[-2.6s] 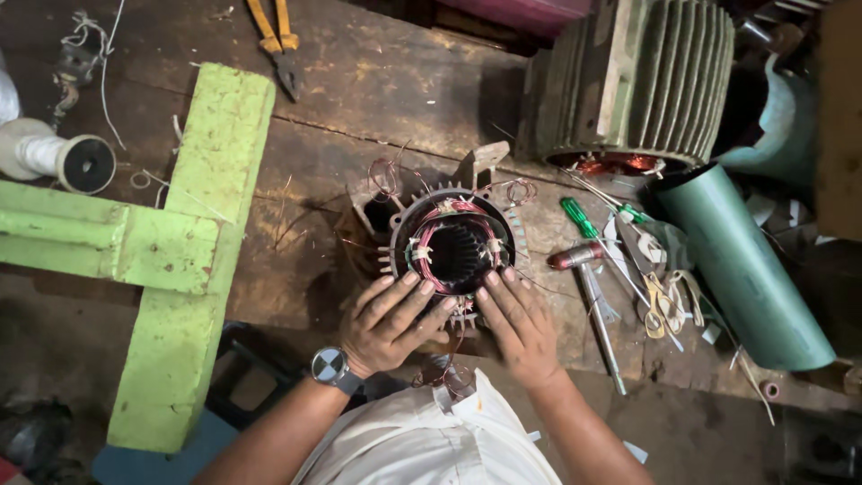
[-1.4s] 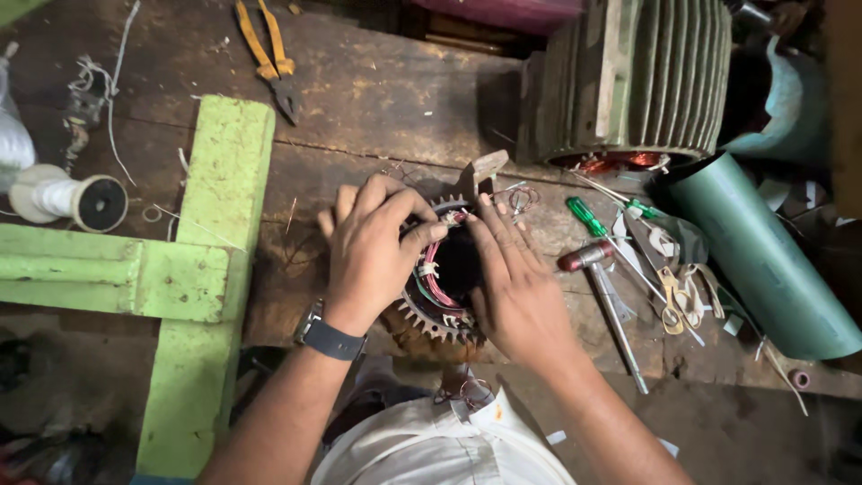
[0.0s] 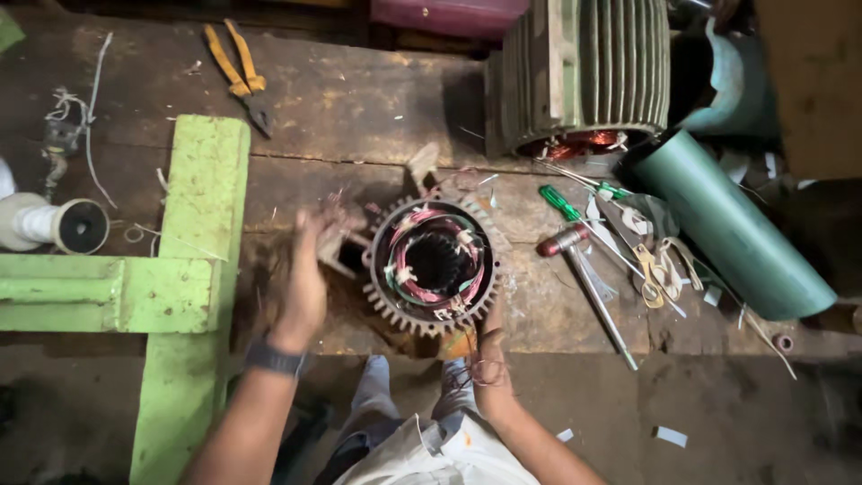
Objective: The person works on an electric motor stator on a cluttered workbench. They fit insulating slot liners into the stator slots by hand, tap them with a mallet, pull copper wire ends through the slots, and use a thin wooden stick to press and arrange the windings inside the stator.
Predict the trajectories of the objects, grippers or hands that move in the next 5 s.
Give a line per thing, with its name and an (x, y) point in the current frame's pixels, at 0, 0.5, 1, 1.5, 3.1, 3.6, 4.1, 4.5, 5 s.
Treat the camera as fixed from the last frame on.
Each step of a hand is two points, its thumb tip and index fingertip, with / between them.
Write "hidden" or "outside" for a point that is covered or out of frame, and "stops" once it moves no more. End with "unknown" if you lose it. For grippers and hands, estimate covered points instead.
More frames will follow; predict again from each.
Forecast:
small motor stator with copper windings: (432, 263) (412, 241) stops
left hand: (297, 211)/(349, 206) (435, 347)/(393, 319) (389, 336)/(363, 311) (401, 354)/(398, 331) (413, 311)/(430, 298) (381, 333)/(371, 347) (330, 406)/(332, 354) (487, 400)/(493, 368) (501, 218)/(496, 216)
right hand: (500, 336)/(492, 281) (464, 162)/(452, 165) (477, 304)/(429, 297) (411, 218)/(408, 196) outside/(748, 437) (618, 343)/(603, 317) (531, 155)/(522, 155) (575, 251)/(557, 191) outside

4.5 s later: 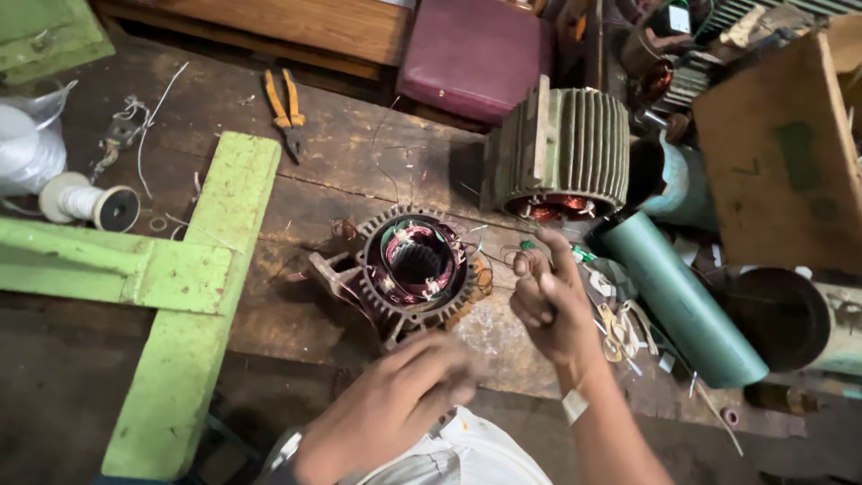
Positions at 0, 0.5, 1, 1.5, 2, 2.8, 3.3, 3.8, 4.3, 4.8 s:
left hand: (461, 395)/(468, 371) (488, 255)/(483, 254) outside (394, 341)/(378, 330) (384, 313)/(393, 307) (386, 340)/(428, 301) (455, 308)/(450, 299) (423, 360)/(413, 343) (393, 360)/(368, 350) (393, 349)/(388, 345)
right hand: (545, 285)/(535, 238) outside (486, 309)/(498, 259) (505, 286)/(520, 289) (806, 356)/(794, 348) (500, 302)/(497, 285) (462, 324)/(459, 310) (518, 305)/(514, 286) (575, 238)/(573, 226) (633, 235)/(636, 239)

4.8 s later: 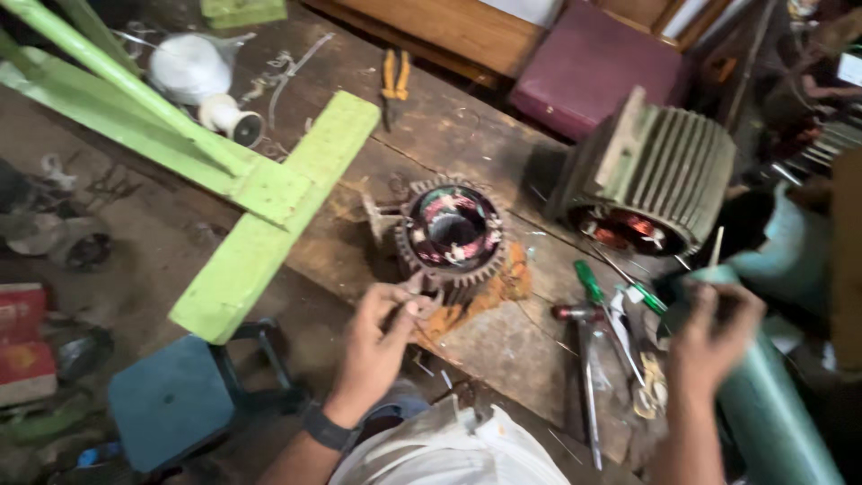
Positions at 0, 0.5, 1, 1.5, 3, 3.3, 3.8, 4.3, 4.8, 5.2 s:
brass-handled scissors: (646, 377) (646, 377) (646, 377) (657, 391) (605, 358) stops
long cream insulating sleeve: (714, 263) (485, 311) (455, 338) (679, 199) (580, 265) stops
short cream sleeve piece: hidden hidden hidden hidden hidden (669, 414) (776, 416) (727, 424) (699, 433) (652, 410)
left hand: (412, 305)/(410, 302) (431, 325)/(446, 301) (442, 367)/(466, 346) (563, 233)/(556, 225) outside/(635, 481) (435, 305)/(452, 266) (509, 378)/(543, 374) (589, 418)/(599, 386) (581, 420)/(585, 393) (555, 401)/(563, 359)
right hand: (707, 281)/(711, 288) (478, 316)/(475, 289) (477, 370)/(495, 362) (654, 409)/(681, 403) (600, 416)/(584, 413) (664, 416)/(641, 409) (761, 413)/(731, 398) (661, 418)/(674, 400) (635, 421)/(653, 406) (589, 414)/(600, 401)

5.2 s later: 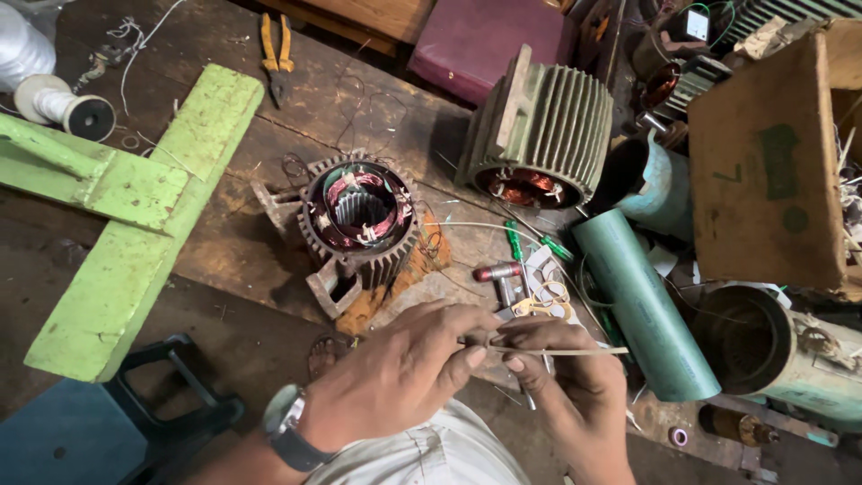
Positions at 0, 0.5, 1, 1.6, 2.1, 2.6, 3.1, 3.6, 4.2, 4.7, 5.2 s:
brass-handled scissors: (523, 309) (523, 309) (523, 309) (523, 309) (523, 309) (523, 309) (523, 309) (523, 309) (523, 309) (523, 309) (522, 329)
short cream sleeve piece: (559, 352) (465, 312) (375, 335) hidden hidden hidden (340, 257) stops
long cream insulating sleeve: hidden hidden hidden hidden outside outside (726, 330) (431, 336) (431, 262) (525, 310) (567, 247)
left hand: (476, 362)/(478, 321) (429, 350)/(438, 302) (357, 309)/(367, 304) (315, 256)/(323, 239) unknown
right hand: (510, 365)/(518, 352) (444, 330)/(451, 311) (446, 403)/(459, 406) (449, 441)/(446, 428) (829, 381)/(829, 380) outside (513, 395)/(516, 367) (434, 354)/(436, 318) (443, 281)/(450, 267) (504, 369)/(518, 353) (555, 344)/(553, 335)

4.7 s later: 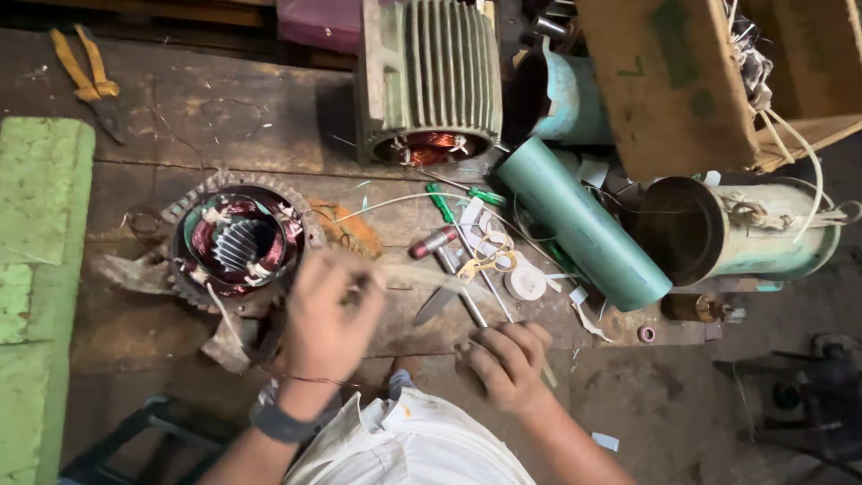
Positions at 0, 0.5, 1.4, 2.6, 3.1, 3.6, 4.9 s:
brass-handled scissors: (467, 271) (471, 285) (503, 306) (505, 297) stops
long cream insulating sleeve: (451, 286) (485, 193) (528, 150) stops
short cream sleeve piece: hidden hidden hidden (551, 329) (545, 419) (514, 410) (317, 253)
left hand: (382, 285)/(378, 277) (431, 274)/(421, 269) (470, 315)/(464, 303) (304, 247)/(314, 225) (370, 334)/(388, 327) (375, 373)/(405, 358) (297, 261)/(318, 238)
right hand: (455, 343)/(461, 327) (508, 289)/(504, 280) (516, 321)/(525, 321) (522, 345)/(510, 323) (498, 397)/(503, 363) (467, 397)/(481, 383) (409, 284)/(408, 270)

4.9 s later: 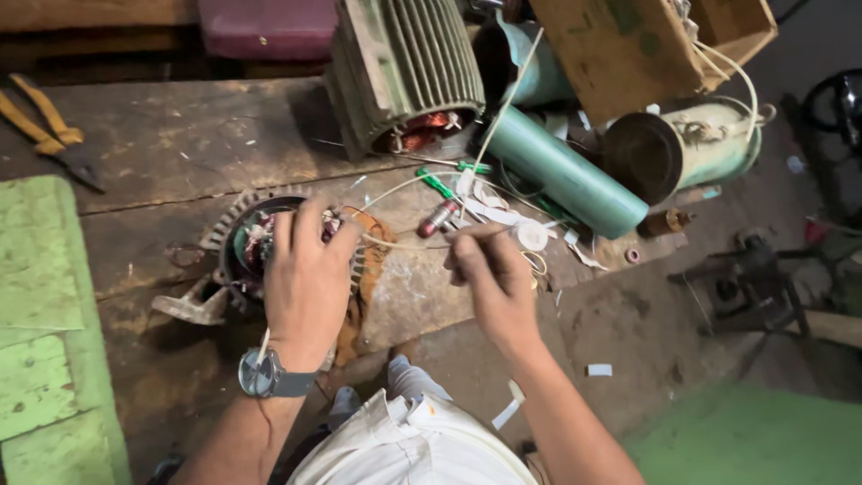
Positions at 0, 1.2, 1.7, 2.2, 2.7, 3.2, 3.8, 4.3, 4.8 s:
brass-handled scissors: (531, 261) (531, 261) (531, 261) (531, 261) (531, 261) (531, 261) (531, 261) (507, 259) (515, 286)
cardboard box of sleeve scraps: (653, 47) outside outside (627, 21) (645, 34) stops
long yellowish insulating sleeve: hidden hidden hidden hidden hidden (775, 59) (516, 197) (566, 121) (467, 194)
white cloth tape strip: hidden hidden hidden hidden outside outside (451, 311) stops
left hand: (349, 252)/(364, 226) (428, 276)/(425, 243) (421, 272)/(412, 239) (423, 273)/(410, 239) (432, 258)/(415, 223) (455, 249)/(432, 212) (505, 224)/(501, 196) (557, 202)/(590, 156) (461, 189)/(451, 171)
right hand: (454, 248)/(446, 238) (702, 47)/(715, 28) (620, 103)/(638, 78) (603, 150)/(614, 128) outside outside (537, 236)/(539, 208) (525, 284)/(521, 262) (519, 311)/(518, 314)

